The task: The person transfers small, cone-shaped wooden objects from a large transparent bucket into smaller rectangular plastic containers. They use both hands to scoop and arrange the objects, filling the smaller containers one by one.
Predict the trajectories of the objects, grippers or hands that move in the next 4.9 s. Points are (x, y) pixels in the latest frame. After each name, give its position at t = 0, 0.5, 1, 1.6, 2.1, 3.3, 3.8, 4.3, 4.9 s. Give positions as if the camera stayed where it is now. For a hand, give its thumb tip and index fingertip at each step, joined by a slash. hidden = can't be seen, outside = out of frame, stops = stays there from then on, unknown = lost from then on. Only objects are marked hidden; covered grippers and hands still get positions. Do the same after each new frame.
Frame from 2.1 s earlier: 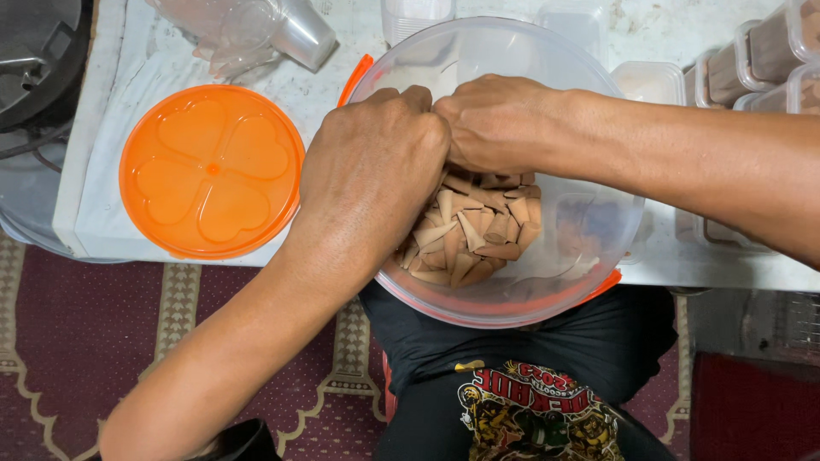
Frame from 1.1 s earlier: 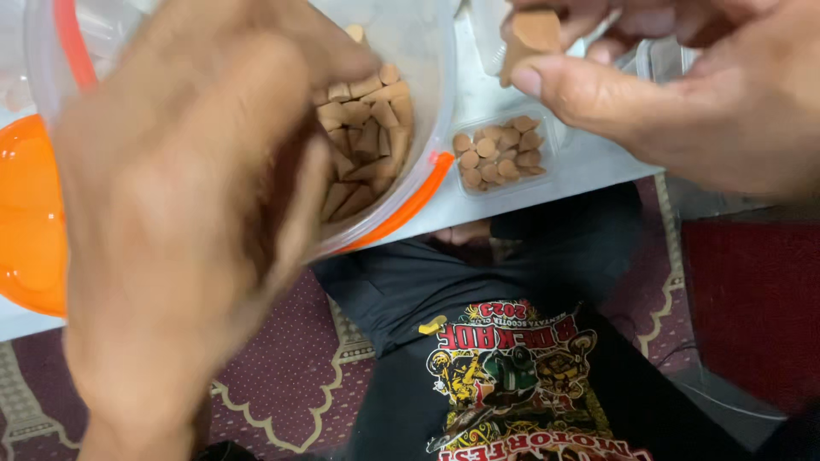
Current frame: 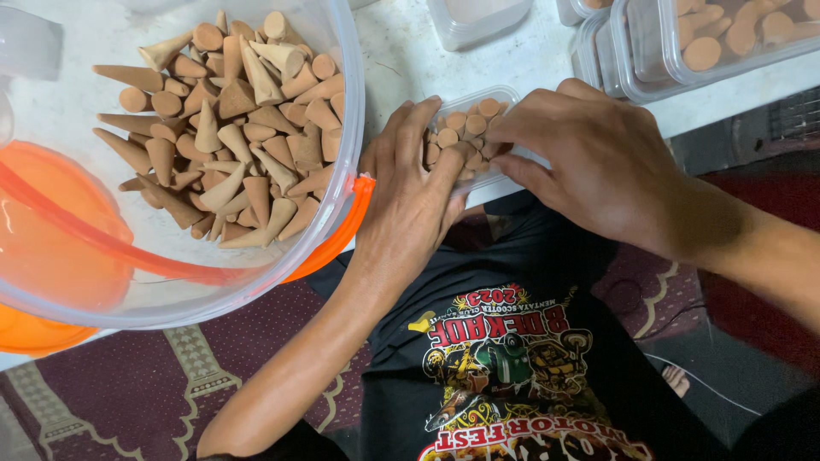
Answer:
handful of brown wooden cones: hidden hidden hidden hidden hidden hidden hidden (137, 81) (490, 146)
left hand: (463, 188)/(454, 160) (454, 186)/(448, 121) (453, 176)/(471, 162) (453, 188)/(448, 133) (448, 180)/(442, 128) (48, 169)/(59, 151) (108, 175)/(83, 108) (53, 137)/(74, 144) (485, 308)/(523, 274)
right hand: (502, 160)/(499, 147) (495, 160)/(489, 156) (499, 144)/(485, 139) (477, 128)/(494, 149) (478, 138)/(455, 132) (205, 43)/(226, 80) (158, 53)/(185, 101) (172, 74)/(160, 64) (504, 140)/(488, 144)

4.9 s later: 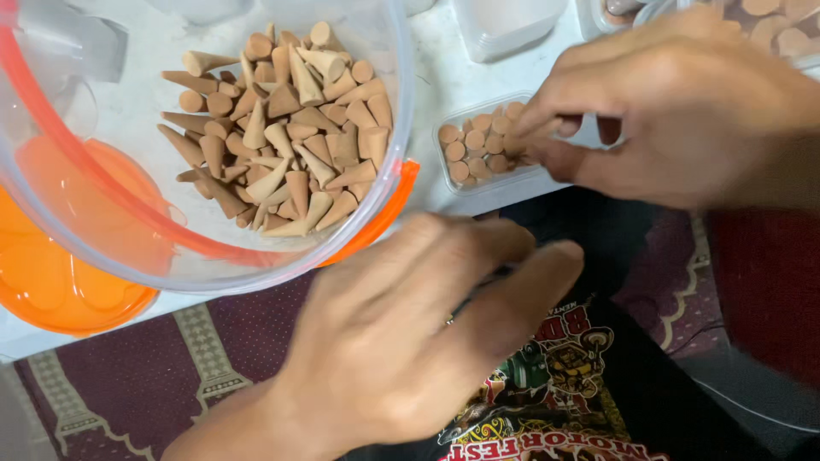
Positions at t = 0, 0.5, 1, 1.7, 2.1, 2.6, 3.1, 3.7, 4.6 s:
small clear rectangular plastic container: (491, 143) (501, 139) (498, 137) (500, 138) (500, 139) (500, 140) (501, 143) (492, 148) (388, 187)
left hand: (531, 279)/(567, 247) (491, 195)/(498, 159) (490, 183)/(483, 163) (510, 176)/(484, 165) (504, 183)/(494, 134) (505, 181)/(497, 133) (503, 190)/(490, 130) (503, 201)/(477, 142) (10, 81)/(3, 20)
right hand: (536, 140)/(521, 144) (553, 159)/(495, 136) (558, 174)/(568, 173) (520, 171)/(517, 161) (516, 177)/(520, 181) (530, 162)/(506, 170) (520, 161)/(526, 163) (532, 139)/(530, 146) (247, 34)/(231, 15)

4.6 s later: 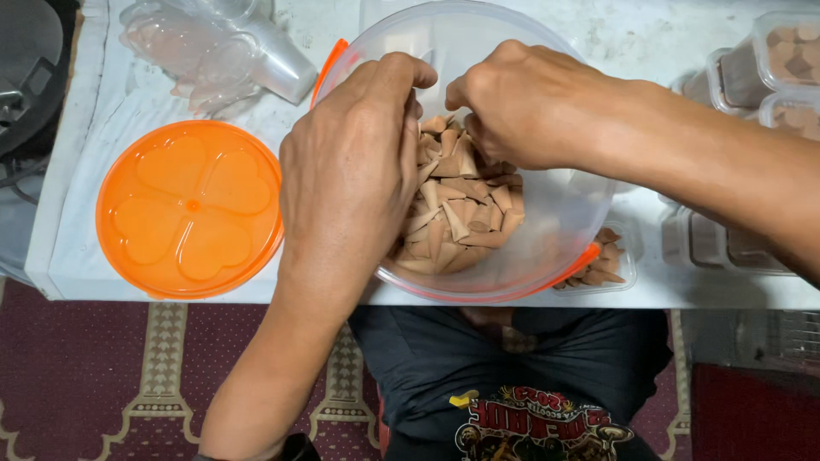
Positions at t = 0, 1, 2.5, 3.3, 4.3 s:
small clear rectangular plastic container: (594, 256) (594, 256) (608, 253) (579, 254) (576, 258)
handful of brown wooden cones: hidden hidden (655, 265) (619, 261) hidden
left hand: (399, 111)/(419, 80) (403, 115)/(402, 101) (627, 297)/(632, 268) (588, 282)/(582, 274) (586, 278)/(594, 248)
right hand: (480, 123)/(456, 105) (428, 107)/(448, 132) (653, 269)/(652, 265) (630, 274)/(628, 269) (627, 278)/(621, 256)

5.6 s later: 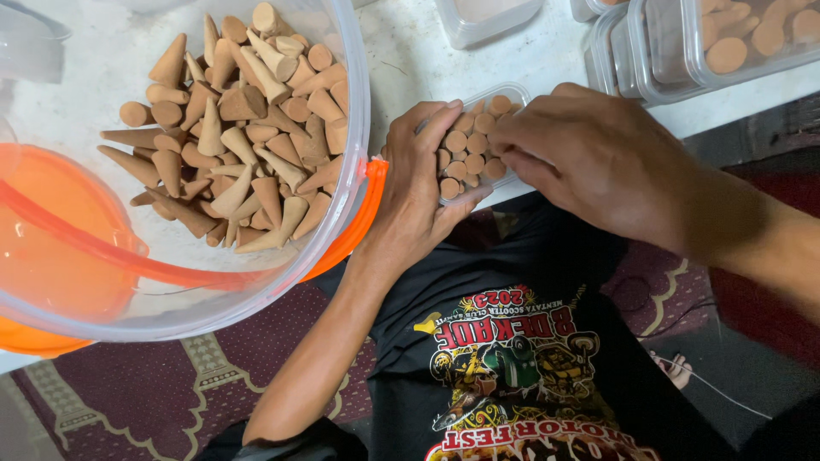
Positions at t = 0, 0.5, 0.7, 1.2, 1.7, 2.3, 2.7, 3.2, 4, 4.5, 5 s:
left hand: (489, 189)/(454, 106) (490, 187)/(460, 109) (486, 188)/(463, 113) (485, 188)/(461, 110) (496, 190)/(474, 105) (469, 187)/(449, 178) (497, 207)/(473, 117) (476, 189)/(461, 110) (482, 177)/(468, 125) (477, 173)/(461, 91) (476, 163)/(446, 87)
right hand: (506, 160)/(506, 155) (513, 160)/(521, 163) (514, 156)/(498, 176) (512, 153)/(502, 166) (508, 152)/(513, 159) (509, 151)/(515, 149) (511, 137)/(528, 149) (509, 143)/(524, 148) (514, 130)/(517, 128) (521, 157)/(504, 131) (509, 162)/(496, 132)

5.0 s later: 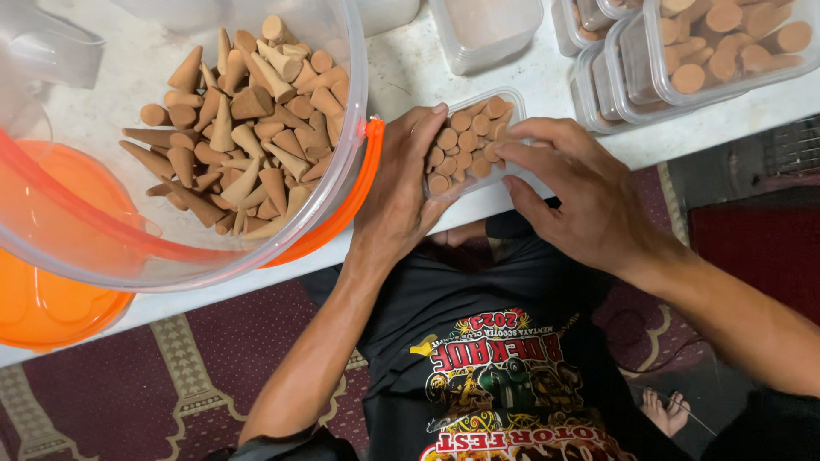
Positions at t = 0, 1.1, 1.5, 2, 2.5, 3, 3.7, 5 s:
small clear rectangular plastic container: (471, 145) (472, 146) (479, 150) (487, 147) (489, 143) (493, 139) (478, 156) (476, 165)
left hand: (471, 177)/(446, 104) (483, 185)/(448, 110) (482, 186)/(452, 122) (507, 187)/(493, 106) (507, 186)/(496, 101) (504, 186)/(496, 103) (505, 204)/(474, 115) (487, 215)/(481, 133)
right hand: (502, 176)/(490, 147) (502, 146)/(497, 121) (500, 145)/(492, 126) (511, 154)/(505, 108) (510, 147)/(504, 103) (514, 145)/(517, 98) (516, 159)/(488, 130) (515, 186)/(511, 160)

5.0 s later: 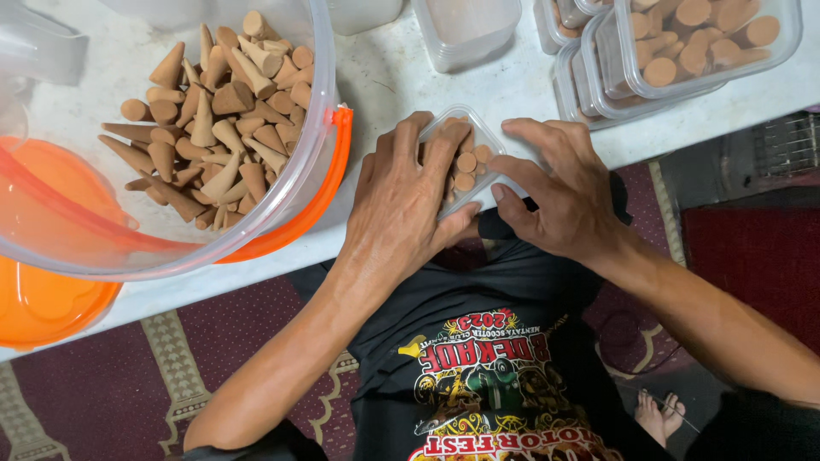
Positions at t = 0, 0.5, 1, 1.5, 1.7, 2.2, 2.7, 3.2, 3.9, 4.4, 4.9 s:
small clear rectangular plastic container: (459, 163) (456, 160) (449, 153) (446, 153) (447, 153) (449, 160) (459, 165) (459, 155) (454, 141) (468, 140) (461, 163)
left hand: (470, 213)/(462, 131) (475, 203)/(447, 146) (472, 201)/(449, 124) (469, 203)/(441, 164) (470, 203)/(448, 151) (466, 226)/(437, 156) (471, 234)/(474, 149) (479, 224)/(469, 126) (476, 205)/(449, 130) (475, 117)/(481, 69) (451, 138)/(441, 99)
right hand: (496, 183)/(493, 159) (490, 183)/(487, 153) (481, 177)/(483, 145) (487, 167)/(485, 142) (487, 168)/(486, 141) (489, 174)/(483, 156) (504, 169)/(484, 159) (523, 172)/(488, 153) (511, 168)/(465, 143) (534, 167)/(493, 145) (533, 171)/(495, 161)

